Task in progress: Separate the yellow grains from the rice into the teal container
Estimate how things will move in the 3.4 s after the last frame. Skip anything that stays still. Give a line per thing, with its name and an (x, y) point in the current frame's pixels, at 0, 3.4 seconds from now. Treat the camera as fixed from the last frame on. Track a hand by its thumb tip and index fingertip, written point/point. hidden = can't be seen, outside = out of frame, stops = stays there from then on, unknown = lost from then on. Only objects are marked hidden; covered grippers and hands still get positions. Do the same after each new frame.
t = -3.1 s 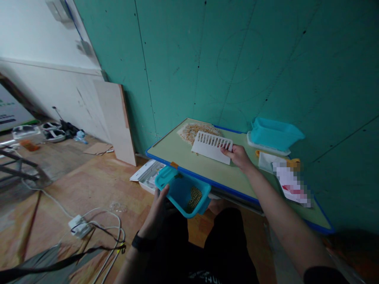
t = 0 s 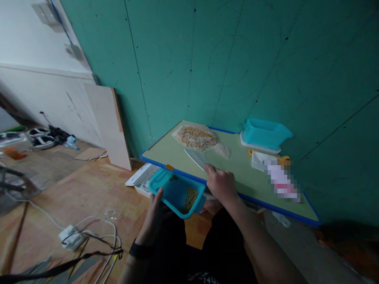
white slotted plastic scraper: (198, 159) (214, 141)
right hand: (211, 172)/(205, 167) (220, 144)/(221, 148)

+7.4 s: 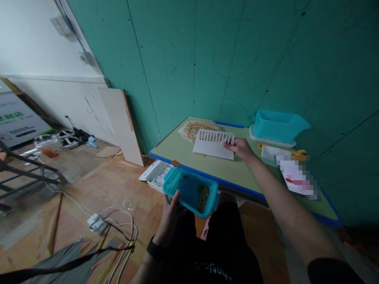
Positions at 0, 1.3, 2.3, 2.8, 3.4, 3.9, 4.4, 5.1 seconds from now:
teal plastic container with yellow grains: (191, 191) (191, 191) (190, 190) (189, 189) (189, 190) (187, 189) (183, 188) (179, 185)
white slotted plastic scraper: (214, 144) (214, 148) (217, 165) (219, 143) (212, 144) (207, 146) (204, 148) (201, 159)
right hand: (219, 144)/(223, 147) (219, 149)/(223, 152) (223, 168)/(225, 170) (222, 147)/(227, 152) (215, 144)/(221, 149) (211, 148)/(215, 151) (208, 150)/(212, 154) (206, 161)/(207, 163)

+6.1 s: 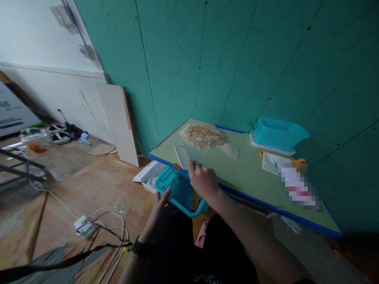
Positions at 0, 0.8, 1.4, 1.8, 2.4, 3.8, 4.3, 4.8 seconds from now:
white slotted plastic scraper: (188, 157) (208, 154) (227, 146) (225, 144) (222, 149) (215, 141) (214, 142) (212, 144)
right hand: (194, 167)/(190, 162) (216, 166)/(212, 163) (234, 157)/(233, 157) (230, 150)/(230, 155) (228, 153)/(228, 160) (219, 143)/(222, 145) (218, 144)/(222, 145) (214, 144)/(220, 147)

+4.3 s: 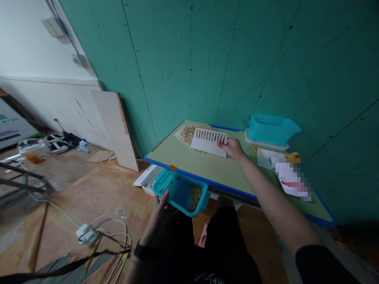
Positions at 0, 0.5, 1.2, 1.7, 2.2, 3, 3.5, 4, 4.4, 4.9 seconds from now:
teal plastic container with yellow grains: (181, 192) (181, 193) (181, 192) (182, 192) (183, 192) (193, 196) (189, 195) (192, 197) (179, 192) (174, 191)
white slotted plastic scraper: (209, 142) (207, 144) (205, 147) (207, 149) (219, 154) (234, 165) (219, 165) (212, 170) (210, 150) (216, 158)
right hand: (213, 143)/(217, 145) (209, 144)/(215, 146) (209, 147)/(213, 149) (211, 150)/(215, 152) (223, 157)/(226, 159) (237, 171)/(242, 179) (224, 170)/(228, 178) (217, 180)/(219, 185) (215, 154)/(219, 161) (222, 163)/(225, 168)

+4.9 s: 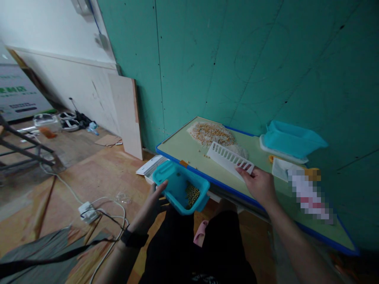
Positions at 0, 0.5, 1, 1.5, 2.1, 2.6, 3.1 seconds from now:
white slotted plastic scraper: (230, 160) (219, 164) (211, 162) (212, 152) (214, 156) (214, 135) (212, 136)
right hand: (237, 167)/(238, 172) (225, 171)/(225, 176) (219, 170)/(217, 171) (220, 159)/(218, 161) (222, 162)/(221, 162) (219, 138)/(222, 138) (216, 140)/(219, 140)

